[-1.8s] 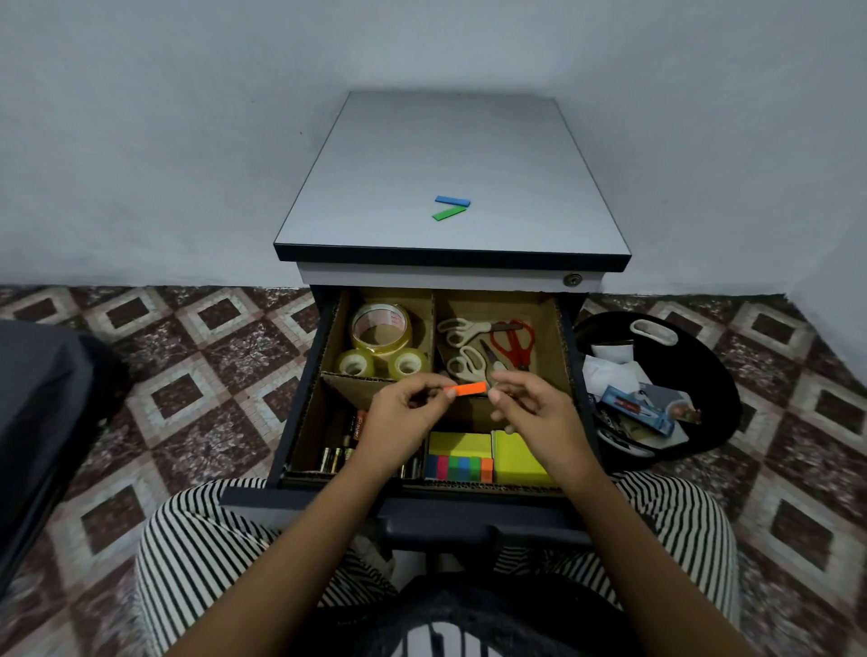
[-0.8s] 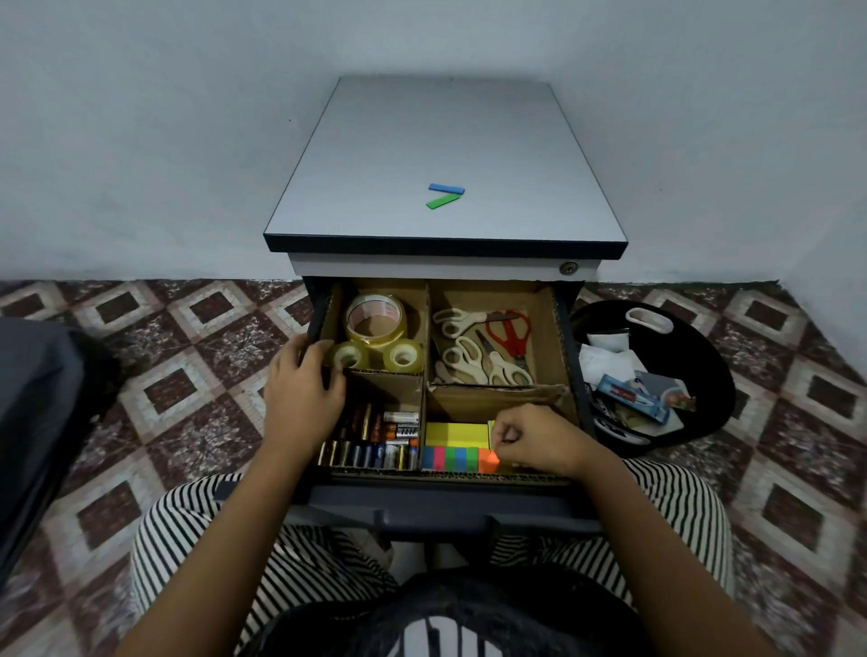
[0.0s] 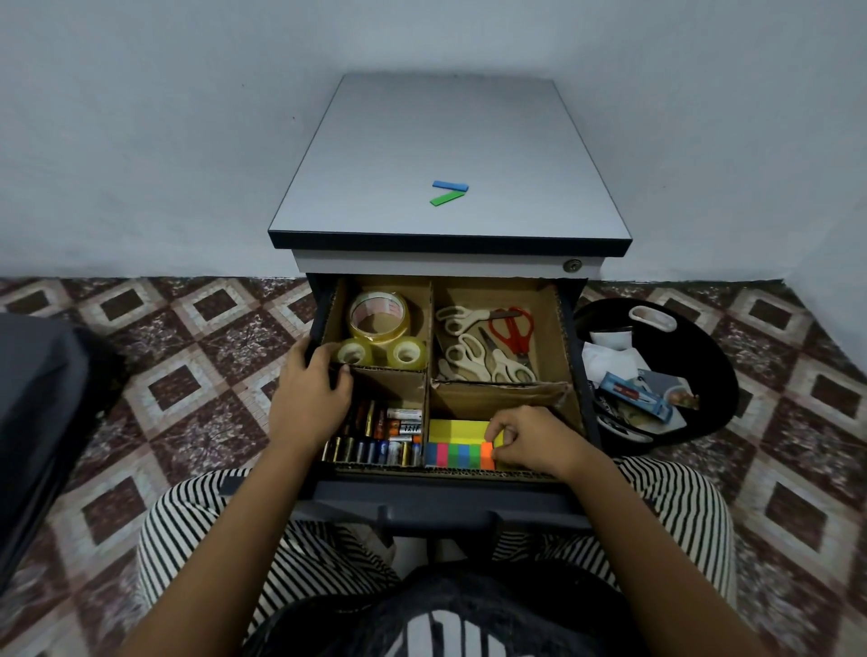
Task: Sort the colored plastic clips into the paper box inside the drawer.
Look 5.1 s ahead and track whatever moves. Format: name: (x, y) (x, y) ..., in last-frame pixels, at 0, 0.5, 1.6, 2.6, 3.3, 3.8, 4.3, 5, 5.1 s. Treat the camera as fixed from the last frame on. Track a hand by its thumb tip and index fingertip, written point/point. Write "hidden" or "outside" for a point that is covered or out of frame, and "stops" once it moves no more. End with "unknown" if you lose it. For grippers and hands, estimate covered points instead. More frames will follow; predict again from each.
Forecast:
blue plastic clip strip: (450, 186) (450, 186) (450, 186) (455, 186) (459, 181) (463, 178) (466, 295) (453, 443) (448, 444)
green plastic clip strip: (447, 198) (447, 198) (447, 198) (449, 199) (449, 199) (439, 189) (426, 298) (430, 364) (430, 364)
left hand: (345, 365)/(334, 343) (346, 364)/(336, 345) (413, 242)/(418, 219) (432, 193)/(431, 192) (432, 196)/(432, 195) (422, 191)/(428, 180) (411, 304)/(413, 308) (415, 369)/(416, 374) (415, 369)/(416, 374)
right hand: (491, 449)/(484, 438) (481, 460)/(482, 447) (477, 217)/(467, 206) (474, 187)/(475, 187) (473, 188)/(472, 184) (482, 181)/(474, 176) (484, 297)/(475, 298) (455, 425)/(444, 427) (449, 426)/(438, 426)

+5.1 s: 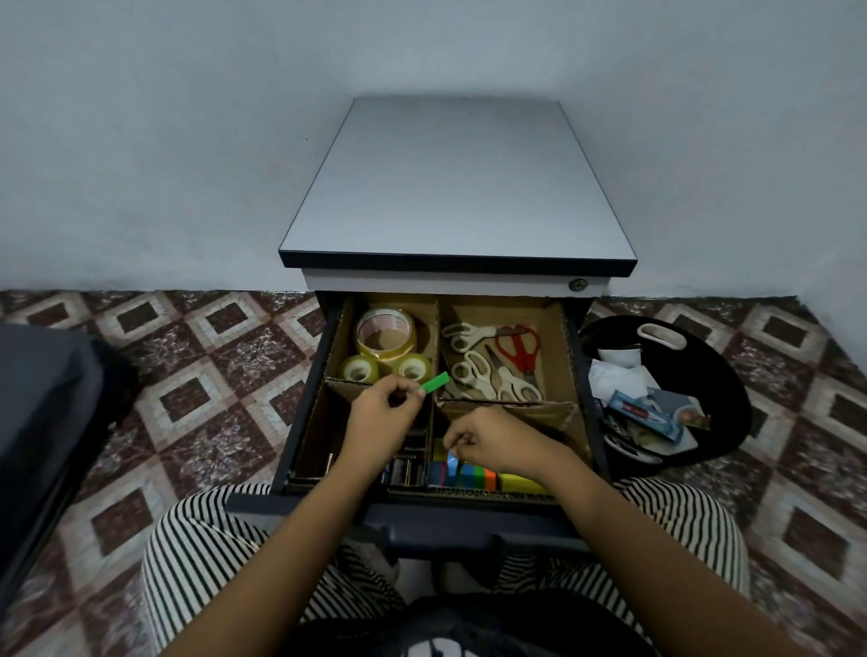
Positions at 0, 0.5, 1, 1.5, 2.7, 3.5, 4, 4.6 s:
green plastic clip strip: (435, 382) (435, 383) (435, 384) (434, 383) (456, 444) (459, 469) stops
left hand: (420, 388)/(421, 392) (420, 388)/(422, 393) (420, 387)/(422, 392) (418, 388)/(422, 392) (343, 351)/(342, 337) (343, 363)/(330, 337) stops
right hand: (454, 445)/(443, 445) (445, 462)/(443, 442) (446, 473)/(446, 453) (438, 459)/(443, 448) (461, 428)/(447, 425) (447, 449)/(449, 447) (448, 461)/(454, 461) (460, 445)/(449, 446)

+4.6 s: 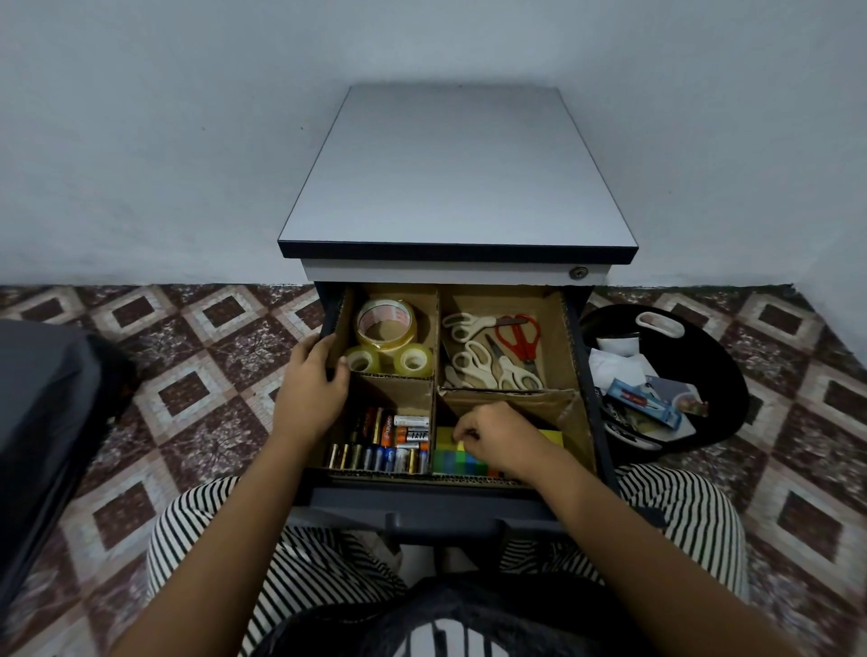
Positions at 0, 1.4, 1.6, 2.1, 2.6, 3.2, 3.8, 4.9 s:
left hand: (344, 353)/(331, 328) (344, 354)/(330, 329) (349, 352)/(339, 326) (502, 347)/(500, 350) (495, 367)/(487, 352) (495, 372)/(491, 364) (494, 366)/(485, 341) (391, 335)/(390, 327)
right hand: (463, 433)/(451, 434) (517, 432)/(501, 421) (513, 412)/(501, 404) (508, 347)/(504, 349) (517, 355)/(517, 363) (521, 356)/(517, 361) (517, 353)/(516, 361) (415, 331)/(414, 326)

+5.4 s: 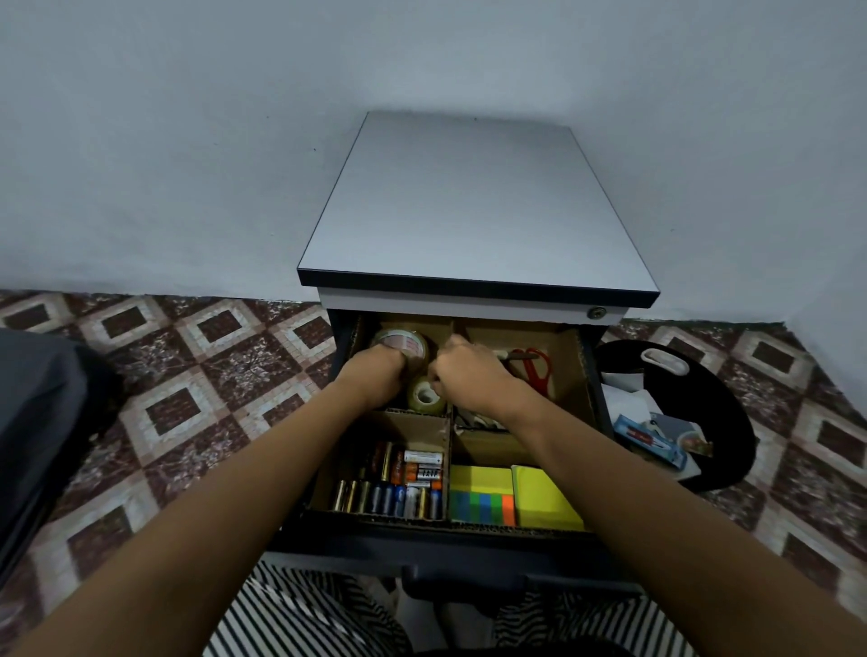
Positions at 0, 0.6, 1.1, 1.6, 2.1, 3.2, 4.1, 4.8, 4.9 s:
left hand: (402, 369)/(408, 365) (405, 369)/(408, 362) (412, 363)/(409, 351) (388, 452)/(396, 447) (375, 460)/(384, 453) (416, 474)/(428, 449) (410, 500)/(431, 460) (366, 478)/(385, 456) (366, 480)/(383, 460)
right hand: (437, 375)/(438, 378) (424, 403)/(428, 378) (427, 397)/(423, 367) (472, 416)/(466, 408) (475, 411)/(469, 412) stops

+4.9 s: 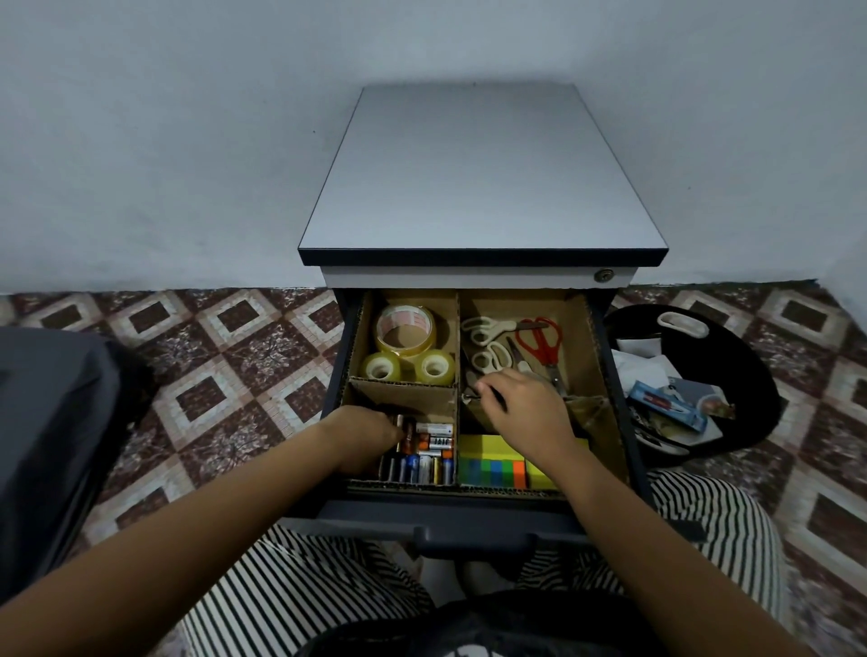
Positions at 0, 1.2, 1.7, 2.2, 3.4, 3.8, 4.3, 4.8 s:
grey drawer with cardboard dividers: (458, 402) (458, 402) (461, 406) (461, 404) (465, 346) (467, 334) stops
left hand: (380, 451)/(395, 433) (429, 438)/(432, 420) (439, 548)/(453, 463) (443, 548)/(458, 470) (448, 408)/(449, 363) (442, 389)/(438, 343) (393, 362)/(309, 339) (403, 350)/(311, 344)
right hand: (482, 382)/(478, 386) (483, 389)/(476, 382) (533, 545)/(513, 474) (534, 529)/(515, 463) (536, 411)/(542, 366) (534, 388)/(551, 354) (564, 372)/(638, 345) (554, 353)/(644, 348)

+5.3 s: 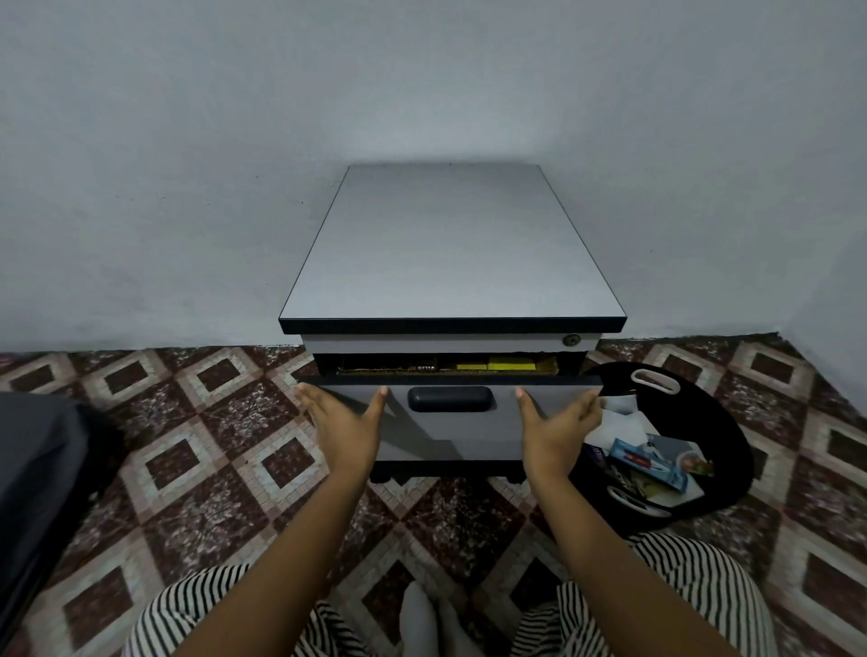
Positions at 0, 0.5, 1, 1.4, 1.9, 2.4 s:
left hand: (386, 387)/(301, 380) (429, 421)/(386, 374) (426, 411)/(399, 368) (391, 412)/(378, 405) (386, 397)/(399, 405) (393, 396)/(408, 393)
right hand: (519, 387)/(597, 388) (470, 407)/(521, 373) (458, 405)/(498, 367) (493, 409)/(501, 403) (512, 395)/(490, 412) (513, 387)/(484, 404)

